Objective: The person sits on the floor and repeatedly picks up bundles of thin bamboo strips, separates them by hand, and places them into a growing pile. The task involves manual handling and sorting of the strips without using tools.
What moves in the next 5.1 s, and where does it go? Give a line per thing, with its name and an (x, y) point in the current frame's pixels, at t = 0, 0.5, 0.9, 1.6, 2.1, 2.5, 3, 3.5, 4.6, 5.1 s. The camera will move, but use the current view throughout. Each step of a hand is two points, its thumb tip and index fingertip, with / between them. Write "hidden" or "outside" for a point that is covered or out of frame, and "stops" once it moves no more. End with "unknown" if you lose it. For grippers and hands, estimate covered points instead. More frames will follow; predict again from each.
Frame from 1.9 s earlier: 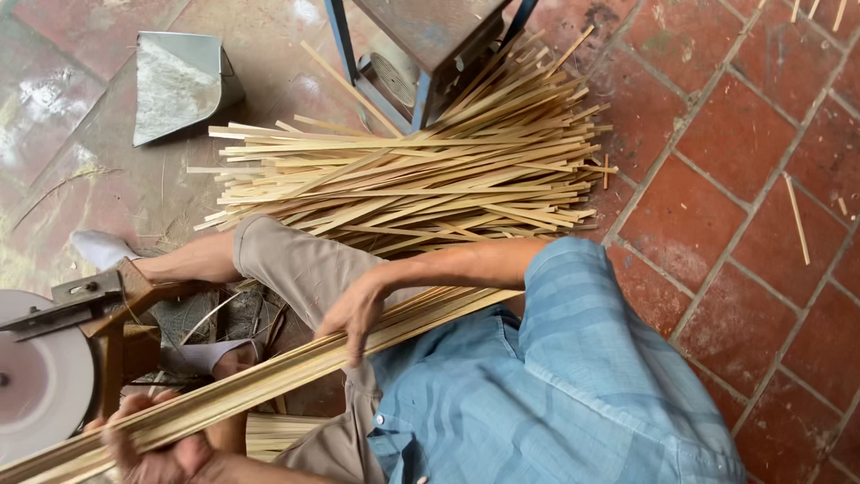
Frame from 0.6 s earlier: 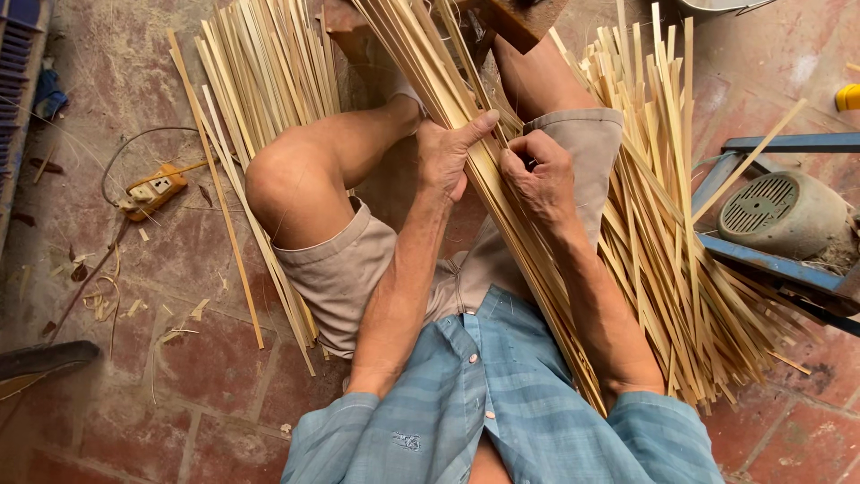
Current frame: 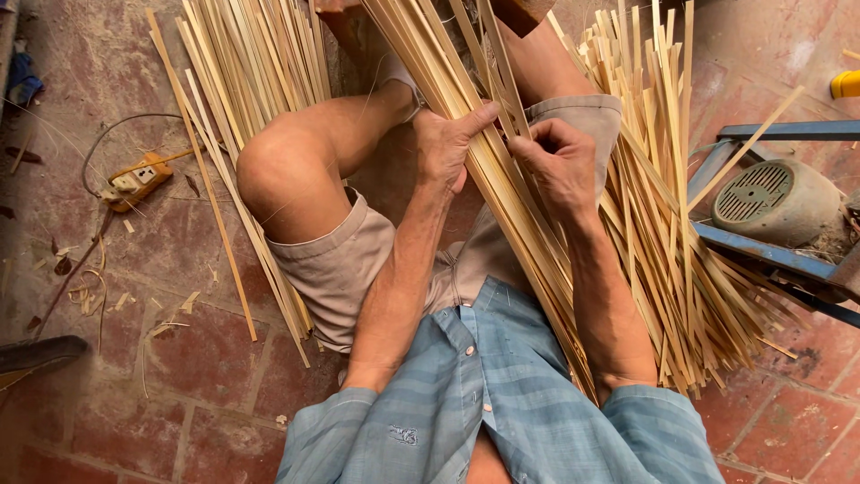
bundle of bamboo strips: (497, 177) (497, 182) (498, 179) (508, 178) (508, 183) (510, 180) (511, 185) (512, 186) stops
thin bamboo strip: (529, 151) (587, 163) (596, 112) (595, 104) hidden hidden hidden hidden hidden hidden
thin bamboo strip: hidden hidden hidden hidden (567, 157) (591, 123) (626, 171) hidden hidden hidden
left hand: (493, 113)/(486, 103) (487, 112)/(476, 99) (485, 110)/(479, 101) (497, 111)/(493, 105) (506, 110)/(503, 103) (504, 115)/(502, 112) (507, 110)/(497, 102) (510, 116)/(505, 111) (518, 119)/(508, 108) (514, 124)/(508, 109)
right hand: (523, 139)/(522, 145) (574, 142)/(571, 140) (568, 81)/(561, 76) (576, 74)/(573, 92) (557, 135)/(549, 122) (558, 70)/(562, 74) (578, 88)/(579, 95) (579, 158)/(574, 159) (564, 158)/(576, 136) (561, 64)/(553, 63)

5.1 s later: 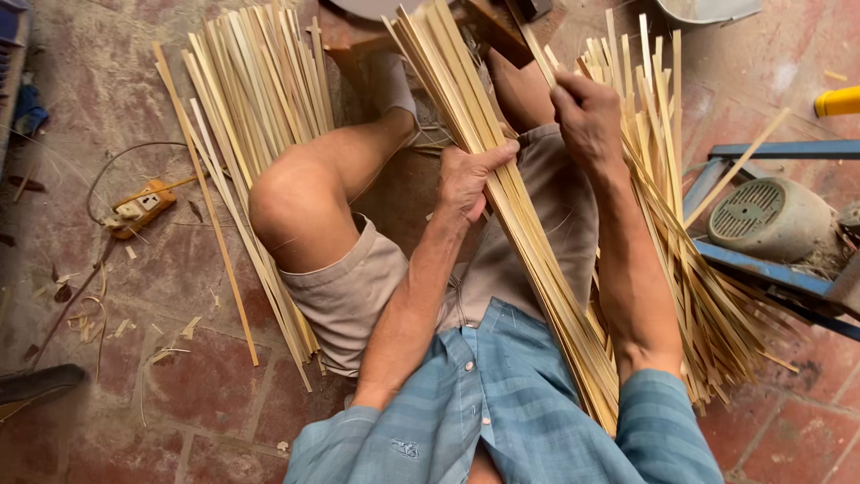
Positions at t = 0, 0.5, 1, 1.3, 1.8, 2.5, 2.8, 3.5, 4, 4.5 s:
thin bamboo strip: (580, 128) (601, 156) hidden hidden hidden hidden hidden hidden hidden hidden
thin bamboo strip: hidden hidden (557, 192) (593, 166) (567, 105) hidden hidden hidden hidden hidden
thin bamboo strip: hidden hidden hidden hidden hidden (621, 225) (568, 108) hidden hidden hidden
thin bamboo strip: hidden hidden hidden hidden hidden hidden hidden hidden (588, 160) (560, 99)
right hand: (558, 88)/(549, 87) (564, 88)/(561, 105) (549, 174)/(545, 178) (575, 130)/(568, 137) (547, 69)/(548, 95) (592, 169)/(587, 163) (549, 72)/(540, 82) (587, 171)/(588, 157) (570, 124)/(563, 128) (543, 62)/(538, 79)

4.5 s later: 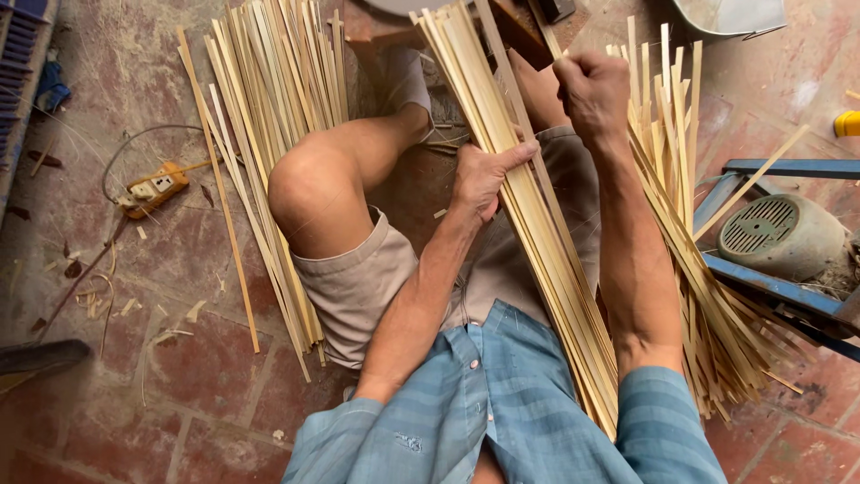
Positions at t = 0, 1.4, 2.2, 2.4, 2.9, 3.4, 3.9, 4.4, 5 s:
thin bamboo strip: hidden hidden (607, 166) (576, 107) (667, 213) hidden hidden hidden hidden
thin bamboo strip: hidden hidden hidden hidden hidden (607, 183) (571, 95) hidden hidden
thin bamboo strip: hidden hidden hidden hidden hidden hidden hidden (564, 205) (574, 106)
right hand: (563, 63)/(557, 80) (566, 77)/(560, 92) (595, 130)/(591, 126) (561, 73)/(550, 78) (653, 171)/(648, 162) (597, 154)/(590, 154) (555, 53)/(549, 70) (571, 185)/(571, 173) (565, 58)/(561, 68)

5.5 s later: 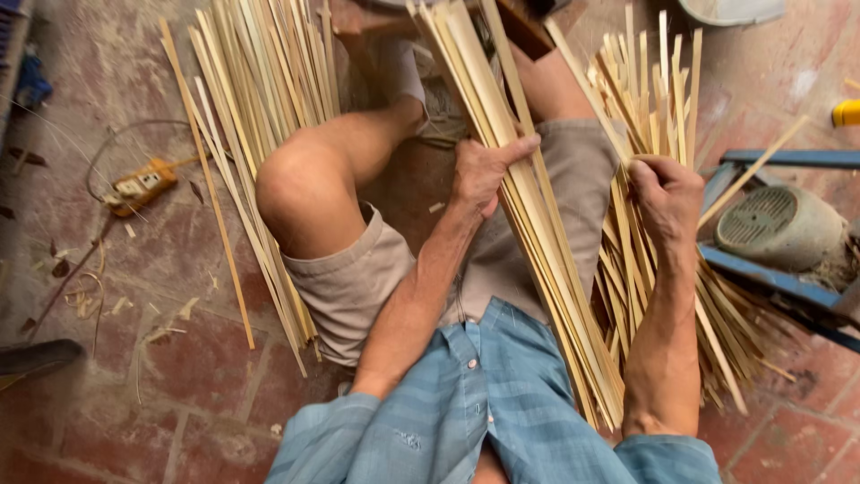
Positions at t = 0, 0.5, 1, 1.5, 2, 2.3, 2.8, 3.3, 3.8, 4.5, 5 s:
thin bamboo strip: hidden (604, 187) (573, 93) hidden hidden hidden hidden hidden hidden hidden hidden
thin bamboo strip: hidden hidden hidden hidden (597, 151) (569, 88) hidden hidden hidden hidden hidden
thin bamboo strip: hidden hidden hidden hidden hidden hidden hidden (597, 165) (572, 93) hidden hidden
thin bamboo strip: hidden hidden hidden hidden hidden hidden hidden hidden hidden (584, 193) (568, 91)
right hand: (636, 156)/(631, 155) (596, 165)/(588, 162) (554, 43)/(546, 62) (631, 167)/(637, 156) (582, 116)/(571, 121) (547, 37)/(542, 59) (618, 173)/(639, 157) (586, 132)/(575, 137) (554, 44)/(544, 60) (569, 166)/(560, 176) (549, 43)/(544, 65)

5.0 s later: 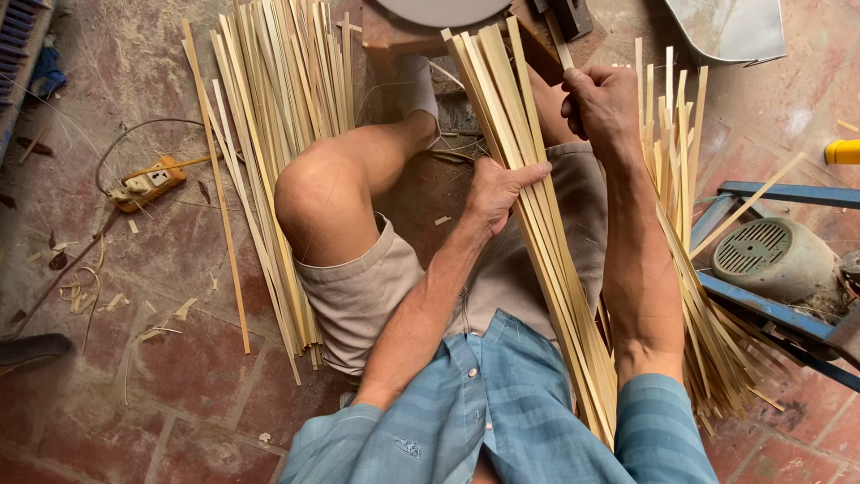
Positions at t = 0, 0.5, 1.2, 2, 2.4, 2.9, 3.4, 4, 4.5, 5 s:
thin bamboo strip: (585, 114) (658, 246) hidden hidden hidden hidden hidden hidden hidden hidden
thin bamboo strip: hidden hidden hidden (564, 213) (609, 183) (593, 122) hidden hidden hidden hidden
thin bamboo strip: hidden hidden hidden hidden hidden hidden (572, 220) (590, 122) hidden hidden
right hand: (569, 69)/(563, 89) (651, 200)/(670, 188) (587, 103)/(578, 122) (576, 200)/(576, 187) (594, 144)/(586, 156) (574, 81)/(571, 107) (568, 199)/(565, 197) (574, 82)/(564, 88) (654, 202)/(664, 189) (597, 144)/(589, 143)

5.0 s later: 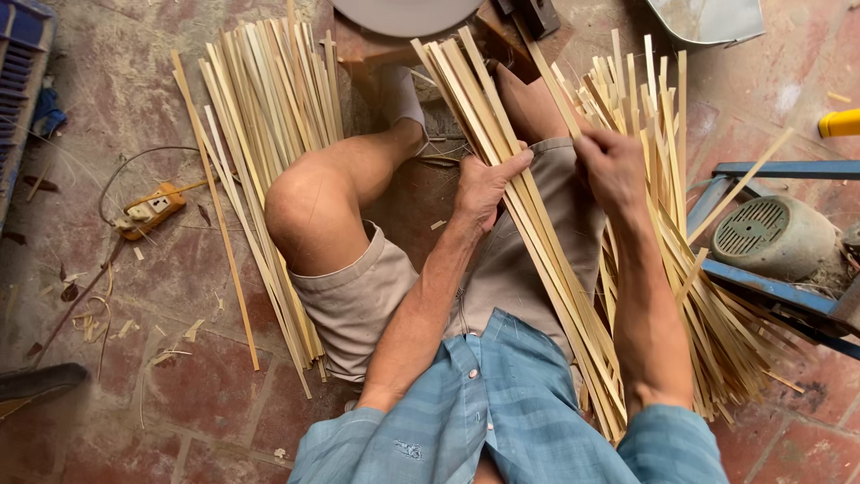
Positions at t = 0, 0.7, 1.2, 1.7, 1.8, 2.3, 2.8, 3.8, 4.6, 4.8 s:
thin bamboo strip: (595, 168) (654, 225) hidden hidden hidden hidden hidden hidden hidden hidden
thin bamboo strip: hidden hidden (596, 202) (562, 102) (568, 114) hidden hidden hidden hidden hidden
thin bamboo strip: hidden hidden hidden hidden hidden (564, 224) (576, 130) hidden hidden hidden
thin bamboo strip: hidden hidden hidden hidden hidden hidden hidden (611, 228) (632, 200) hidden
right hand: (577, 135)/(570, 135) (631, 165)/(623, 165) (594, 176)/(587, 182) (542, 57)/(538, 79) (555, 70)/(547, 87) (560, 198)/(557, 196) (556, 91)/(548, 93) (590, 186)/(585, 195) (607, 144)/(600, 142) (589, 196)/(590, 183)

